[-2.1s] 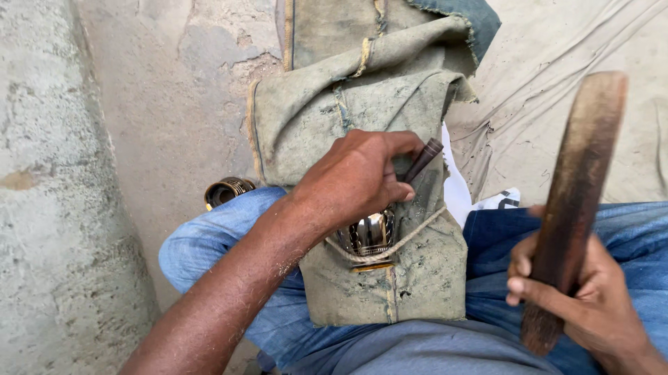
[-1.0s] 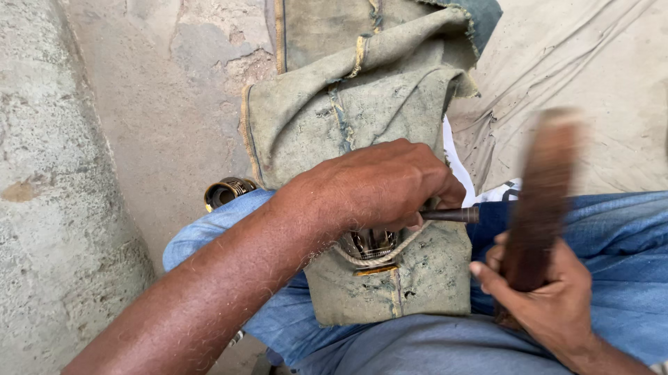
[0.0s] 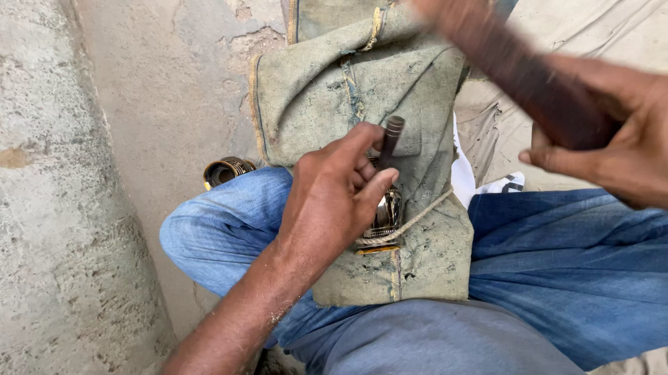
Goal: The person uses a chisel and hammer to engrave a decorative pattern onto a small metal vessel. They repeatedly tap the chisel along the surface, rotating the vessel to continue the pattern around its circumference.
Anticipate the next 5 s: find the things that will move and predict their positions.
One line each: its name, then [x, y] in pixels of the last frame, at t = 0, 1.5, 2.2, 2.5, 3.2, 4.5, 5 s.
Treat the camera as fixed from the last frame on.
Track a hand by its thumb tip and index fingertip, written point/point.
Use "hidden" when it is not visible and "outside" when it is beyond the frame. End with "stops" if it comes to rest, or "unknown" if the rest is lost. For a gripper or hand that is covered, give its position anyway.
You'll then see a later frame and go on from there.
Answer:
dark metal chisel: [387, 149] [438, 175] [442, 187] [434, 177] [381, 161] [394, 155] [432, 173]
wooden mallet stick: [527, 78] [548, 216] [592, 218] [564, 196] [499, 69] [541, 137] [513, 192]
left hand: [394, 178]/[387, 143] [417, 199]/[445, 163] [421, 207]/[456, 173] [416, 205]/[440, 164] [391, 186]/[377, 152] [396, 186]/[389, 147] [417, 201]/[429, 164]
right hand: [537, 156]/[521, 90] [510, 281]/[520, 247] [507, 263]/[521, 247] [509, 261]/[522, 236] [539, 139]/[515, 68] [532, 208]/[542, 170] [515, 249]/[520, 211]

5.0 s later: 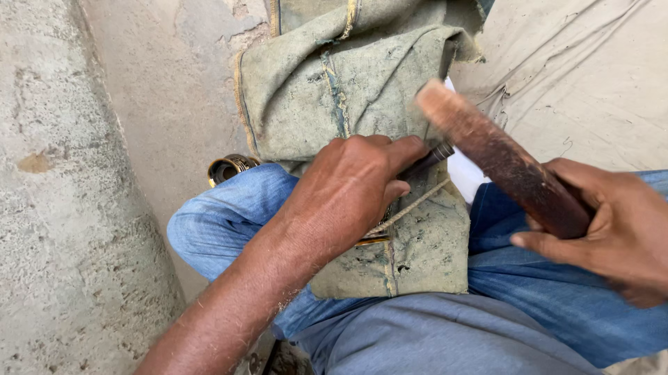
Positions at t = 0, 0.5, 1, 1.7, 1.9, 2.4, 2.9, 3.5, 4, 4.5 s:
dark metal chisel: [426, 162] [433, 189] [426, 188] [382, 158] [360, 165] [339, 187] [382, 153] [425, 175] [439, 198] [407, 178]
wooden mallet stick: [522, 179] [552, 204] [547, 195] [499, 122] [498, 98] [470, 118] [603, 88] [550, 197] [567, 215] [611, 197]
left hand: [411, 192]/[422, 154] [415, 213]/[460, 168] [407, 212]/[434, 175] [384, 191]/[374, 151] [374, 187]/[352, 153] [364, 191]/[339, 186] [390, 185]/[374, 149] [410, 203]/[422, 166] [416, 217]/[456, 179] [410, 206]/[418, 160]
right hand: [524, 239]/[530, 199] [503, 260]/[519, 233] [512, 247]/[526, 224] [541, 155]/[515, 89] [533, 124]/[491, 61] [527, 96]/[466, 55] [543, 177]/[558, 127] [515, 262]/[530, 230] [503, 282]/[525, 255] [531, 267]/[549, 233]

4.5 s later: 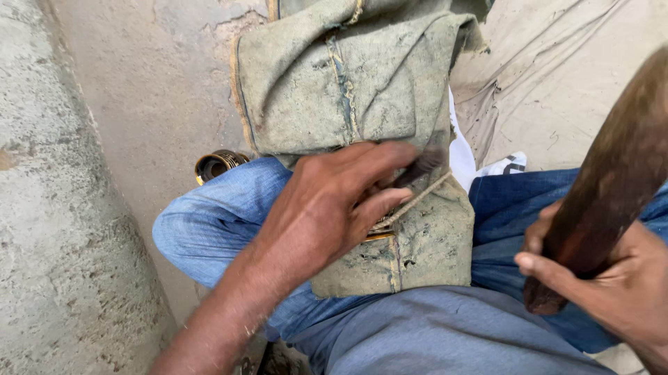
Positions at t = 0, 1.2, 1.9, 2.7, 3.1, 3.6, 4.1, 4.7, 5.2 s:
dark metal chisel: [415, 171] [397, 163] [234, 175] [363, 136] [385, 121] [398, 140] [366, 132] [341, 144] [354, 136]
wooden mallet stick: [605, 187] [545, 117] [576, 151] [578, 154] outside outside [548, 1] outside [415, 20]
left hand: [419, 199]/[428, 152] [400, 188]/[392, 147] [261, 186]/[241, 170] [372, 167]/[369, 139] [389, 160]/[389, 112] [393, 180]/[403, 122] [378, 164]/[365, 126] [369, 157]/[342, 152] [379, 160]/[360, 143]
right hand: [529, 258]/[546, 225] [556, 199]/[555, 162] [553, 146]/[547, 143] [546, 176]/[549, 154] [577, 170]/[602, 108] [623, 132]/[610, 62] [597, 53]/outside outside [493, 20]/outside

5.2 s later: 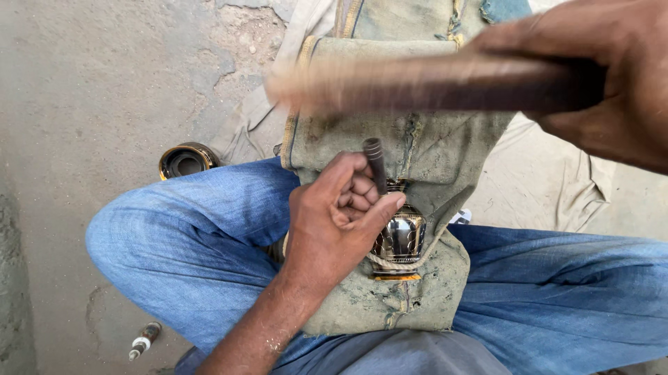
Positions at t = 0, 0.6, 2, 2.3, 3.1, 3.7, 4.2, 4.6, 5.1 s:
dark metal chisel: [377, 169] [425, 170] [300, 156] [353, 198] [361, 197] [340, 210] [340, 211] [352, 200] [384, 184]
wooden mallet stick: [459, 83] [548, 159] [604, 214] [577, 169] [473, 92] [375, 63] [334, 136] [374, 126] [492, 63]
left hand: [397, 197]/[381, 177] [417, 209]/[422, 170] [339, 184]/[326, 150] [373, 220]/[360, 196] [386, 215]/[360, 194] [372, 210]/[351, 212] [374, 211]/[352, 217] [384, 206]/[361, 212] [406, 206]/[388, 181]
right hand: [522, 106]/[479, 59] [588, 200]/[587, 161] [574, 199]/[613, 175] [538, 205]/[550, 180] [527, 117]/[507, 88] [512, 111]/[453, 69] [442, 123]/[393, 55] [426, 97]/[428, 70] [561, 119]/[531, 57]

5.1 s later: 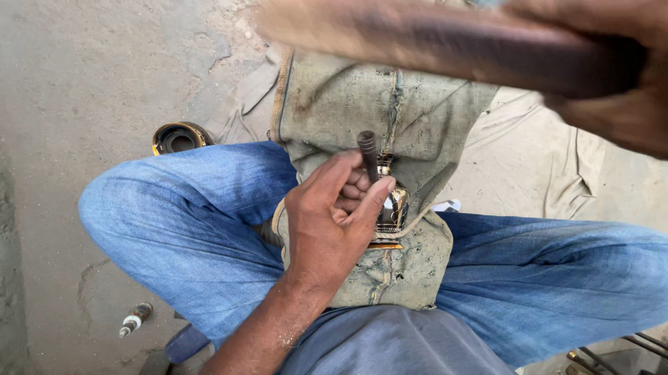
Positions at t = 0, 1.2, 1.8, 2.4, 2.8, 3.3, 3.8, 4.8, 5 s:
dark metal chisel: [371, 161] [432, 200] [351, 149] [418, 176] [420, 182] [392, 173] [352, 182] [375, 168] [384, 167]
wooden mallet stick: [475, 47] [512, 218] [505, 193] [592, 207] [608, 149] [593, 85] [505, 53] [489, 118] [491, 125]
left hand: [391, 183]/[375, 158] [412, 221]/[437, 192] [369, 180]/[364, 158] [406, 202]/[421, 155] [406, 210]/[421, 166] [390, 208]/[388, 161] [376, 201]/[350, 183] [391, 191]/[373, 153] [393, 195]/[377, 153]
right hand: [539, 101]/[511, 40] [508, 239]/[532, 212] [473, 222]/[483, 190] [515, 241]/[541, 191] [535, 221]/[556, 176] [547, 146]/[550, 93] [522, 113]/[497, 48] [536, 131]/[494, 70] [531, 141]/[500, 80]

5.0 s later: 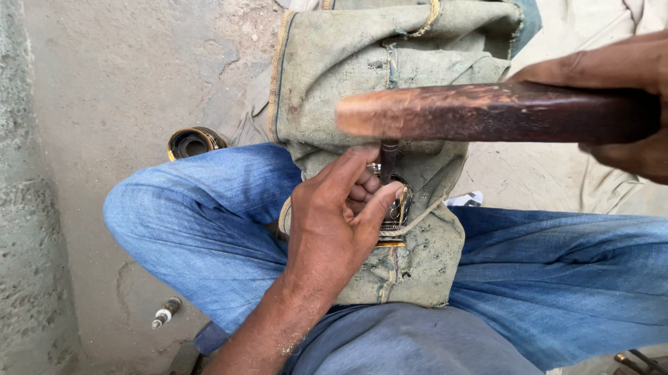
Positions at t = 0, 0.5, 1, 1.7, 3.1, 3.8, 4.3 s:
dark metal chisel: [387, 164] [412, 166] [437, 188] [325, 91] [437, 175] [447, 216] [448, 203]
wooden mallet stick: [506, 112] [551, 131] [557, 207] [564, 193] [566, 209] [566, 267] [545, 244]
left hand: [398, 192]/[380, 149] [412, 197]/[406, 150] [420, 215]/[438, 172] [347, 132]/[341, 85] [417, 206]/[446, 162] [427, 221]/[479, 213] [422, 210]/[464, 193]
right hand: [553, 128]/[513, 63] [574, 175]/[574, 132] [554, 246]/[568, 213] [500, 235]/[520, 206] [482, 271]/[505, 218] [471, 263]/[496, 258] [492, 271]/[508, 262]

